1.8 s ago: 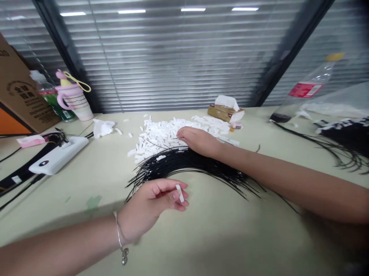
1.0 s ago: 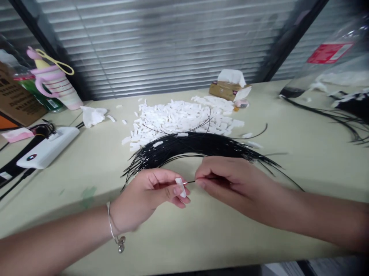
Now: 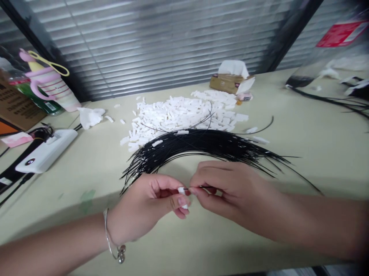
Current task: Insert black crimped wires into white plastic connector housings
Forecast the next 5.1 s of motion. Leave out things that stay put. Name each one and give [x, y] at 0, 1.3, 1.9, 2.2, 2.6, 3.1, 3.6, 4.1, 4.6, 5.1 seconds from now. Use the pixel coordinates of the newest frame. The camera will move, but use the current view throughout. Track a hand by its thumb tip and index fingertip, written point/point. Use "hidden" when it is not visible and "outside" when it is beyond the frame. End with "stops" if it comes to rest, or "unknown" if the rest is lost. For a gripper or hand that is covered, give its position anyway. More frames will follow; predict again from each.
white plastic connector housing: [183, 198] [175, 182] [179, 186] [179, 187] [178, 188] [178, 189] [178, 188] [177, 186] [176, 185] [179, 187]
black crimped wire: [239, 173] [194, 166] [218, 164] hidden hidden hidden hidden hidden hidden hidden
black crimped wire: hidden [211, 149] [221, 168] [221, 167] [223, 142] [226, 133] [228, 132] [209, 162] hidden hidden
black crimped wire: hidden hidden hidden hidden hidden hidden hidden [211, 137] [231, 169] [232, 171]
left hand: [198, 199]/[190, 206] [186, 184]/[182, 185] [189, 186]/[185, 189] [190, 188]/[186, 192] [189, 189]/[185, 193] [188, 188]/[186, 195] [188, 188]/[184, 194] [190, 187]/[186, 189] [186, 185]/[183, 189] [190, 188]/[186, 192]
right hand: [194, 187]/[204, 203] [177, 154]/[184, 165] [197, 173]/[200, 187] [195, 174]/[200, 187] [197, 178]/[195, 191] [203, 173]/[202, 191] [197, 177]/[195, 190] [170, 138]/[173, 137] [194, 159]/[196, 167] [204, 171]/[204, 187]

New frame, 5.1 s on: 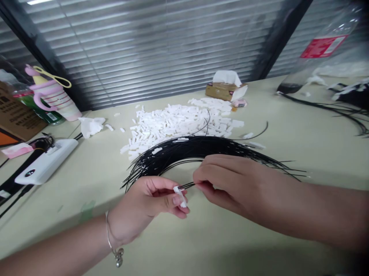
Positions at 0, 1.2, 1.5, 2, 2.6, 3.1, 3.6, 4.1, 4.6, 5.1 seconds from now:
white plastic connector housing: [180, 197] [186, 207] [191, 223] [180, 198] [179, 191] [180, 193] [182, 195] [178, 193] stops
black crimped wire: [231, 180] [242, 180] [259, 196] [246, 194] hidden hidden hidden hidden hidden hidden
black crimped wire: hidden hidden hidden [197, 148] [204, 162] [211, 174] [215, 181] [212, 171] [193, 163] [193, 165]
black crimped wire: hidden hidden hidden hidden hidden hidden hidden [199, 146] [231, 182] [224, 175]
left hand: [191, 198]/[188, 202] [194, 217]/[194, 214] [196, 231]/[200, 227] [187, 201]/[187, 203] [186, 193]/[187, 194] [190, 195]/[187, 197] [191, 197]/[188, 200] [186, 195]/[184, 196] [188, 191]/[183, 196] [187, 191]/[183, 196]
right hand: [204, 180]/[205, 197] [190, 146]/[191, 153] [161, 159]/[163, 164] [162, 144]/[161, 150] [202, 191]/[196, 203] [208, 190]/[201, 214] [175, 165]/[164, 161] [161, 153]/[158, 155] [206, 193]/[207, 207] [204, 189]/[202, 202]

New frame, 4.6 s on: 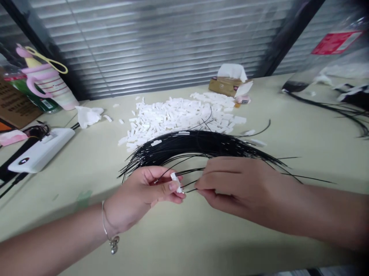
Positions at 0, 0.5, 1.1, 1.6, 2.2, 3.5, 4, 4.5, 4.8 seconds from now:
black crimped wire: [231, 176] [224, 169] [224, 170] [220, 167] hidden hidden hidden hidden hidden
black crimped wire: hidden hidden hidden hidden [235, 161] [231, 182] stops
left hand: [186, 184]/[181, 189] [185, 184]/[181, 188] [188, 185]/[181, 189] [186, 188]/[183, 193] [184, 183]/[183, 184] stops
right hand: [204, 186]/[204, 200] [203, 182]/[200, 195] [203, 184]/[204, 198] [196, 191]/[204, 207] [198, 165]/[207, 179] [205, 182]/[219, 197] stops

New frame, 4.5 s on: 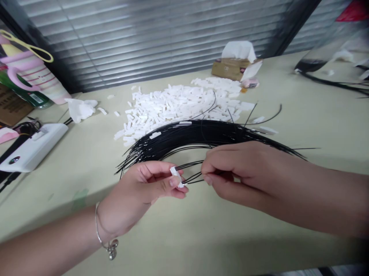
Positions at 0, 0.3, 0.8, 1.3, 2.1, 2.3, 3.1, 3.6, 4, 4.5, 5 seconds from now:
white plastic connector housing: [177, 177] [177, 176] [176, 177] [182, 192] [177, 192] [176, 192] [179, 192] [179, 193] [180, 197] stops
black crimped wire: [242, 176] [242, 178] [255, 168] hidden hidden hidden hidden hidden hidden hidden hidden
black crimped wire: hidden hidden hidden hidden hidden [209, 143] [240, 175] [240, 179] [237, 175] [235, 165] [224, 172]
left hand: [185, 179]/[184, 178] [185, 178]/[184, 177] [184, 178]/[184, 179] [175, 207]/[194, 194] [191, 197]/[185, 189] [188, 193]/[185, 187] [189, 193]/[186, 190] [189, 194]/[185, 189] [190, 201]/[184, 192] [194, 203]/[185, 195] [192, 206]/[179, 193]
right hand: [209, 176]/[227, 191] [211, 177]/[226, 193] [202, 180]/[213, 193] [209, 188]/[205, 190] [167, 149]/[165, 151] [166, 147]/[168, 154] [204, 168]/[198, 184] [206, 171]/[200, 187] [206, 179]/[210, 198] [184, 154]/[178, 154] [147, 148]/[148, 154]

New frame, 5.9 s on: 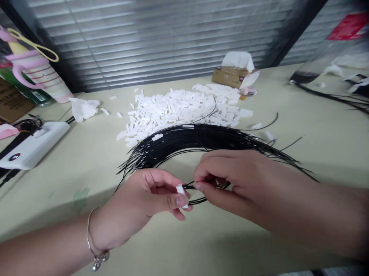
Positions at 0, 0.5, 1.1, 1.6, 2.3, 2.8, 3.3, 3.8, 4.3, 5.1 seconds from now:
white plastic connector housing: [182, 196] [182, 196] [181, 199] [178, 199] [179, 196] [179, 197] [180, 192] [179, 192] [178, 190] [180, 188]
black crimped wire: hidden hidden hidden hidden hidden hidden hidden [225, 144] [254, 151] [250, 165]
left hand: [194, 200]/[187, 194] [192, 198]/[184, 190] [191, 202]/[182, 195] [195, 202]/[180, 192] [192, 201]/[181, 191] [193, 199]/[181, 189] [191, 195]/[180, 186] [191, 195]/[181, 184] [190, 191]/[181, 182] [188, 188]/[187, 180]
right hand: [202, 182]/[207, 196] [204, 178]/[211, 193] [200, 187]/[200, 205] [155, 129]/[153, 132] [161, 134]/[156, 137] [161, 129]/[160, 134] [168, 138]/[167, 141] [176, 142]/[176, 148] [214, 151]/[221, 165] [228, 169]/[235, 183]

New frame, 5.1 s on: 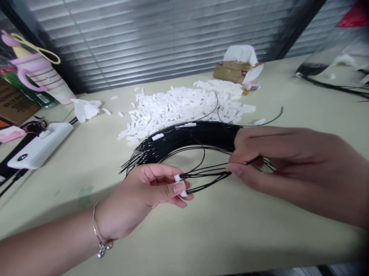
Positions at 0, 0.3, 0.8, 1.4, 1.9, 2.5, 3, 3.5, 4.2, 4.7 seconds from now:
white plastic connector housing: [181, 186] [181, 186] [183, 190] [182, 190] [183, 191] [183, 193] [182, 187] [183, 191] [183, 191] [179, 183]
black crimped wire: [251, 162] [253, 158] [254, 162] [253, 161] [245, 184] [239, 193] hidden hidden hidden hidden
left hand: [189, 185]/[187, 178] [190, 187]/[187, 179] [191, 190]/[184, 185] [191, 189]/[184, 184] [191, 193]/[185, 186] [194, 194]/[189, 192] [192, 185]/[185, 180] [197, 191]/[187, 186] [199, 192]/[187, 185] [188, 182]/[183, 172]
right hand: [228, 166]/[236, 179] [234, 161]/[238, 173] [230, 165]/[253, 186] [229, 166]/[246, 183] [213, 183]/[208, 182] [197, 188]/[198, 195] [280, 127]/[254, 126] [231, 128]/[224, 136] [239, 121]/[226, 118] [230, 166]/[231, 178]

